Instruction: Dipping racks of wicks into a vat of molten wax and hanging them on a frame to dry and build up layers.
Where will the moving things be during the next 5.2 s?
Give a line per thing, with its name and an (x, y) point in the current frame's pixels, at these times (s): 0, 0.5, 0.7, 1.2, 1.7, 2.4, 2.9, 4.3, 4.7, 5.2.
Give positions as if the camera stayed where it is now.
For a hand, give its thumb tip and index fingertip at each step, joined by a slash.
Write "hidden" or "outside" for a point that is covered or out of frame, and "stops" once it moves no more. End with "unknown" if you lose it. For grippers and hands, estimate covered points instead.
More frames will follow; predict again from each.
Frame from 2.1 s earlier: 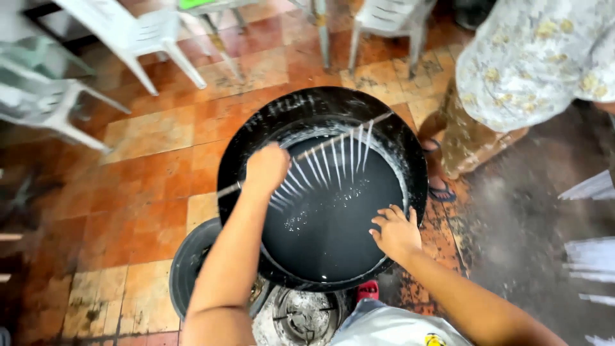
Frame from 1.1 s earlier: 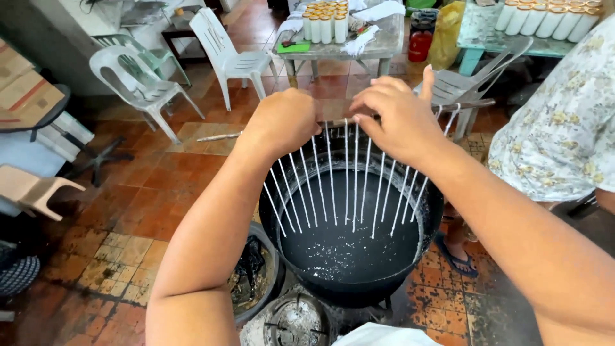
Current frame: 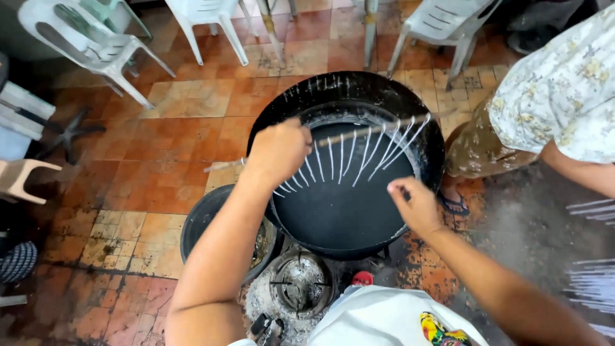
wooden stick with hanging white wicks: (322, 143) (338, 167) (339, 174) (336, 171) (335, 182) (340, 122) (346, 91) (350, 99) (343, 121) (339, 184)
left hand: (304, 149)/(305, 143) (324, 172)/(323, 170) (327, 178)/(326, 178) (329, 171)/(329, 174) (330, 182)/(329, 184) (319, 130)/(317, 125) (311, 103)/(302, 97) (331, 115)/(321, 102) (325, 129)/(318, 124) (333, 190)/(328, 188)
right hand: (388, 186)/(389, 183) (375, 216)/(380, 221) (375, 217)/(379, 220) (375, 216)/(380, 217) (376, 217)/(381, 219) (396, 167)/(397, 166) (392, 86)/(393, 66) (359, 104)/(365, 100) (372, 149)/(381, 88) (484, 288)/(489, 279)

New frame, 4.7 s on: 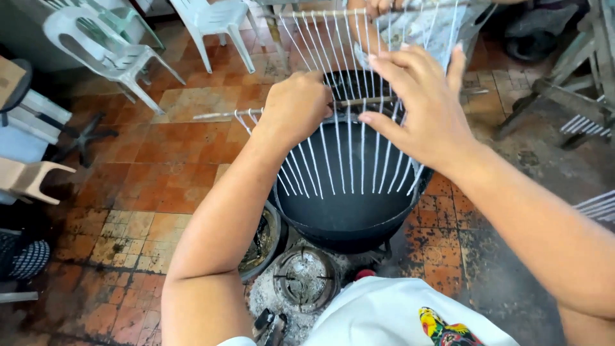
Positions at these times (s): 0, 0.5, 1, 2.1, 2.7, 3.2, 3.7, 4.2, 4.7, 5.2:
wooden stick with hanging white wicks: (341, 104) (341, 174) (341, 184) (341, 169) (349, 126) (345, 110) (360, 96) (364, 78) (386, 63) (495, 82)
left hand: (326, 112)/(319, 108) (335, 180)/(330, 178) (334, 185)/(338, 186) (338, 174)/(331, 177) (327, 137)/(317, 139) (327, 117)/(320, 125) (263, 80)/(253, 45) (232, 93)/(236, 86) (211, 93)/(201, 56) (294, 97)/(300, 85)
right hand: (365, 119)/(371, 64) (480, 271)/(485, 263) (463, 318)/(469, 316) (463, 224)/(465, 215) (428, 118)/(425, 111) (379, 108)/(378, 100) (386, 97)/(387, 90) (402, 79)/(403, 69) (441, 62)/(442, 51) (592, 86)/(593, 71)

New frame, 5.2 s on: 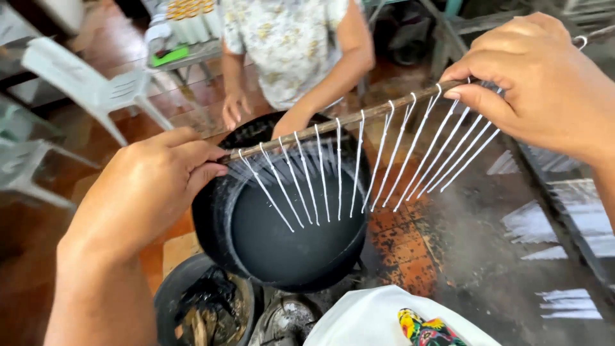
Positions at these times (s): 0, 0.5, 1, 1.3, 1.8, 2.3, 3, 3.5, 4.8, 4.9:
wooden stick with hanging white wicks: (384, 109) (589, 140) outside outside outside outside outside outside outside outside
left hand: (216, 167)/(220, 152) (375, 154)/(366, 157) (593, 160)/(566, 156) outside outside outside (593, 235)/(574, 231) (580, 247)/(562, 241) (583, 272)/(574, 267) (581, 271)/(572, 268)
right hand: (453, 93)/(449, 81) outside outside outside outside outside outside outside outside outside

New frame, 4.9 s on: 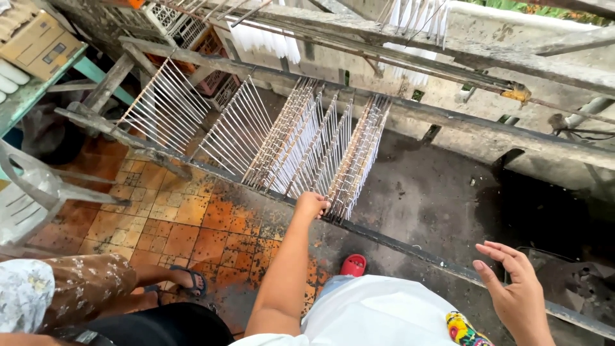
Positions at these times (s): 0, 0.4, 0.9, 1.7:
wooden stick with hanging white wicks: (350, 151) (343, 148) (325, 102) (56, 284)
left hand: (327, 203)/(325, 203) (322, 197)/(321, 205) (276, 182)/(277, 188) outside
right hand: (478, 263)/(477, 249) (485, 275)/(485, 260) (445, 292)/(439, 282) (368, 304)/(368, 306)

